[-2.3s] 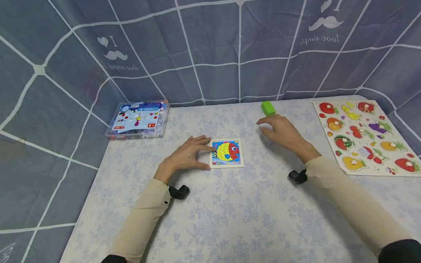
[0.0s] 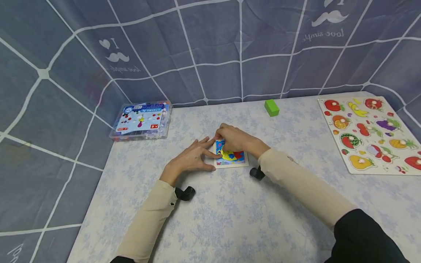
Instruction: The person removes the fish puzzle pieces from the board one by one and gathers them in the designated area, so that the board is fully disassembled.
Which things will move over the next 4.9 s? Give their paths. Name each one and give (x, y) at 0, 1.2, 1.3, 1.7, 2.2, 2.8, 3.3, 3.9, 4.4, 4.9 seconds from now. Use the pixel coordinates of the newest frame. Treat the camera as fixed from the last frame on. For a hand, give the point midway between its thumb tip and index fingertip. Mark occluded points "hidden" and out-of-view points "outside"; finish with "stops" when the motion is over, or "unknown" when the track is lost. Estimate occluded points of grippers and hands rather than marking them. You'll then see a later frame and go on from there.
blue corner puzzle piece: (220, 144) (256, 142) (258, 143) (258, 142) (258, 143) hidden hidden hidden hidden hidden
right hand: (217, 145) (252, 140) (254, 140) (255, 141) (255, 141) (231, 142) (224, 145) (224, 145) (222, 147) (231, 141)

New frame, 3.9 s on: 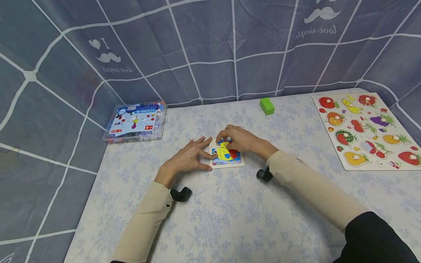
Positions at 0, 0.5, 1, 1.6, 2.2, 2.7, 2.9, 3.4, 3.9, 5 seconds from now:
blue, yellow and red edge puzzle piece: (224, 144) (224, 146) (231, 140) (261, 140) (266, 140) (265, 141) (265, 141) (264, 141) hidden (268, 140)
right hand: (219, 145) (218, 147) (227, 141) (257, 138) (263, 139) (264, 138) (264, 138) (263, 137) (246, 135) (228, 139)

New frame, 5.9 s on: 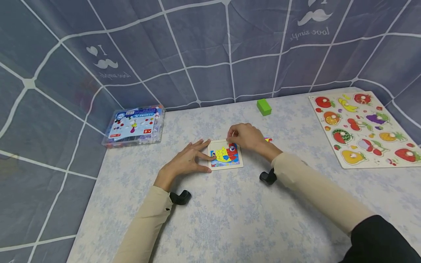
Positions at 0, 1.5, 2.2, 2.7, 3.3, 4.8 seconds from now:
fish eye corner puzzle piece: (233, 146) (270, 139) (277, 139) stops
right hand: (227, 140) (268, 136) (275, 137) (276, 137) (276, 135) (216, 154)

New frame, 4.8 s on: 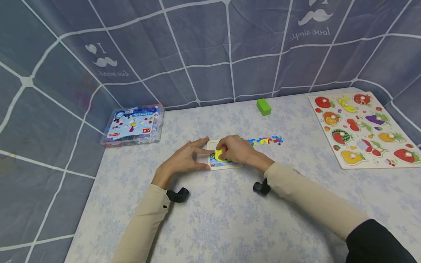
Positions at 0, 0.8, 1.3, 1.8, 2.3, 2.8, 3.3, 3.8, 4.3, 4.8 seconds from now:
fish tail edge puzzle piece: (216, 155) (214, 155) (215, 152) (236, 152) (253, 153) stops
right hand: (216, 154) (215, 155) (214, 150) (236, 151) (253, 151) (254, 152) (249, 150) (225, 150) (222, 151) (221, 150)

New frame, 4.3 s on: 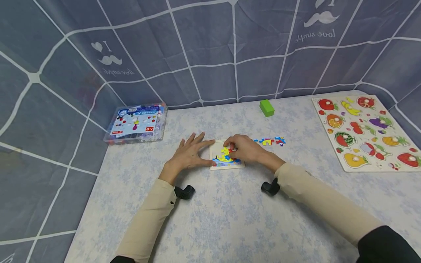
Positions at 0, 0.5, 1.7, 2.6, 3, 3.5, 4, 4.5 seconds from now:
yellow fish body puzzle piece: (226, 153) (226, 151) (260, 147) (269, 152) stops
right hand: (224, 151) (224, 150) (257, 145) (268, 148) (269, 150) (271, 151) (262, 145) (235, 152)

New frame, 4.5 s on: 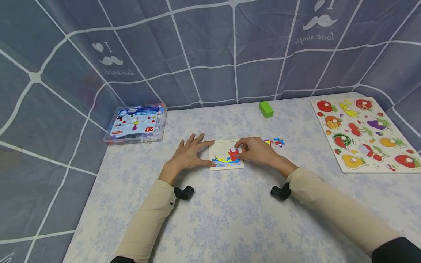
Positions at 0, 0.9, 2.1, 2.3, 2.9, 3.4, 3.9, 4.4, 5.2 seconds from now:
red fish mouth puzzle piece: (234, 153) (235, 154) (281, 151) stops
light blue corner puzzle piece with red mark: (218, 163) (218, 163) (218, 163) (218, 163) (218, 163) (218, 163) (218, 162) (218, 161) (230, 162)
right hand: (235, 153) (231, 155) (282, 151) (282, 151) (279, 148) (242, 153) (218, 160) (217, 161) (230, 160)

